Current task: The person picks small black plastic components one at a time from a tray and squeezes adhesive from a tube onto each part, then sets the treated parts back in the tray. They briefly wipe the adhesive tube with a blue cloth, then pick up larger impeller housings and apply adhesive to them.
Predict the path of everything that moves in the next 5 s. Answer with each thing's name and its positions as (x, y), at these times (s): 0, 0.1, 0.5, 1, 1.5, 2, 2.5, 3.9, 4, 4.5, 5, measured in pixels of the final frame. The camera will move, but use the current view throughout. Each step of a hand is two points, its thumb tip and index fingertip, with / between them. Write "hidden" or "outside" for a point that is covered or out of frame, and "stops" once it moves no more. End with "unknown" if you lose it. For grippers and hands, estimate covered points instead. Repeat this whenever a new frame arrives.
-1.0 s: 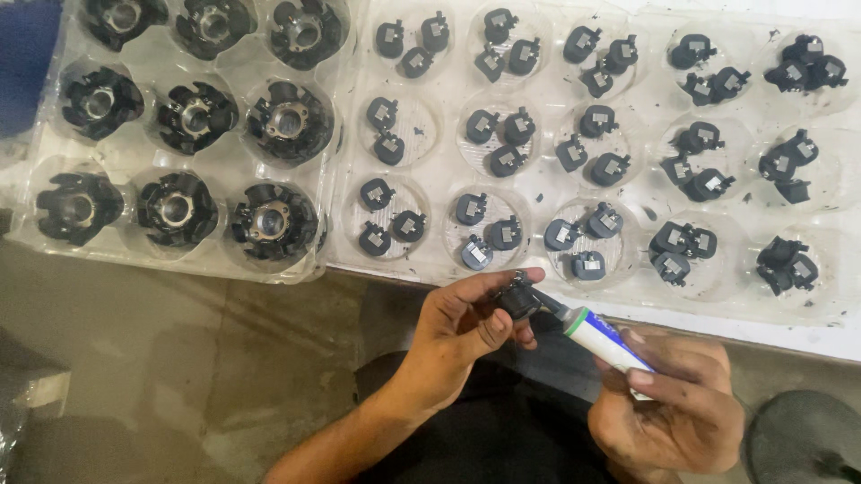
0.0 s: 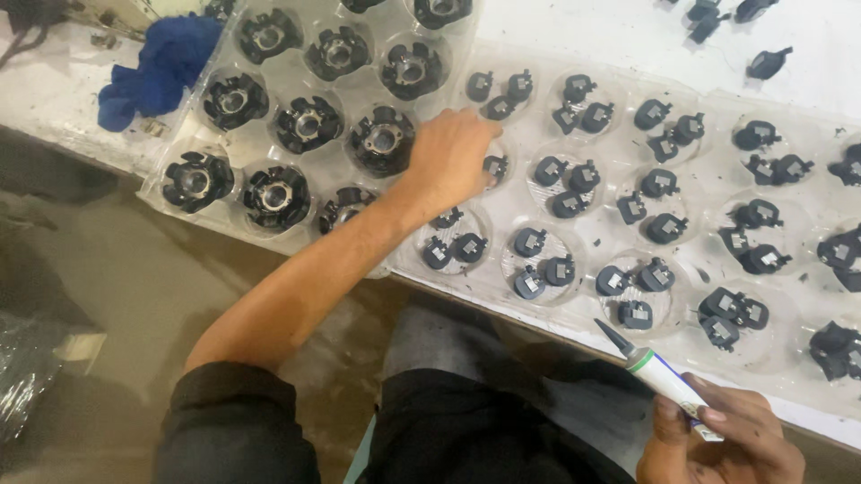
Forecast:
white and blue adhesive tube: (666, 382) (671, 382) (677, 374) (700, 373) (649, 388) (607, 402) (606, 410) (607, 406) (604, 399) (642, 399) (635, 383)
round black impeller housing: (382, 140) (382, 140) (386, 141) (432, 171) (488, 276) (502, 296) (504, 296) (507, 312) (504, 306) (372, 124) (388, 152)
round black impeller housing: (346, 212) (346, 212) (346, 212) (346, 212) (346, 212) (346, 212) (346, 212) (346, 212) (346, 212) (346, 212) (360, 225)
left hand: (491, 174)/(494, 138) (485, 151)/(477, 124) (433, 145)/(392, 134) (437, 219)/(427, 198) (450, 270)/(507, 227) (502, 318)/(525, 285) (507, 308)/(530, 284) (456, 284)/(510, 270) (455, 278)/(507, 265) (335, 88)/(346, 87) (381, 179)/(360, 199)
right hand: (671, 399)/(705, 423) (678, 400)/(711, 417) (691, 401)/(736, 410) (691, 384)/(737, 394) (662, 400)/(709, 414) (608, 421)/(637, 444) (604, 427)/(636, 448) (606, 413)/(653, 434) (606, 411)/(655, 433) (643, 401)/(686, 437) (642, 392)/(689, 417)

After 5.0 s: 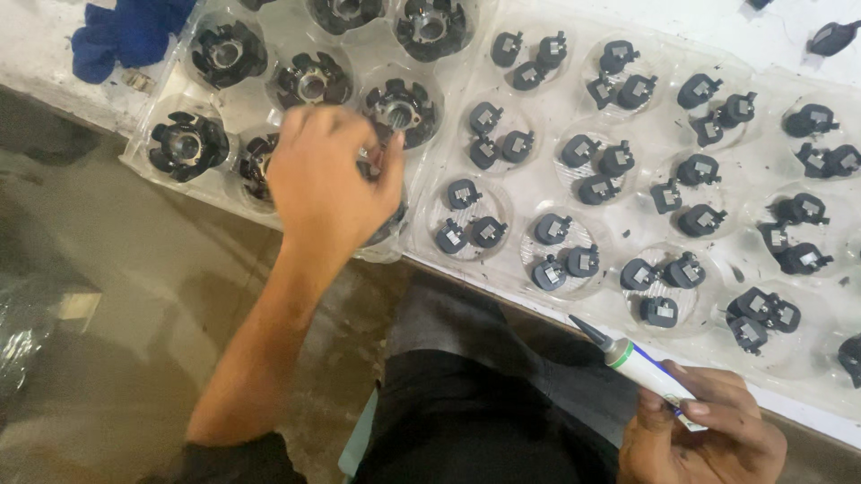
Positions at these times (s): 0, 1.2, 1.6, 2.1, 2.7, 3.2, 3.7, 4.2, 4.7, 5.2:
white and blue adhesive tube: (647, 372) (621, 376) (613, 392) (604, 399) (608, 401) (621, 395) (612, 392) (629, 381) (621, 369) (628, 361)
round black impeller housing: (373, 202) (474, 265) (517, 307) (523, 302) (515, 300) (517, 304) (515, 301) (358, 197) (364, 203) (364, 203)
left hand: (390, 146)/(367, 166) (434, 282)/(484, 203) (508, 338)/(529, 283) (518, 317)/(542, 278) (481, 291)/(520, 258) (468, 275)/(516, 251) (466, 268)/(518, 251) (314, 164)/(326, 145) (277, 166)/(290, 142) (305, 174)/(274, 167)
right hand: (654, 382)/(702, 409) (626, 387)/(683, 404) (610, 406)/(649, 433) (598, 416)/(633, 442) (605, 414)/(642, 443) (613, 403)/(672, 436) (606, 398)/(652, 425) (625, 387)/(680, 417) (618, 378)/(667, 402) (633, 373)/(682, 395)

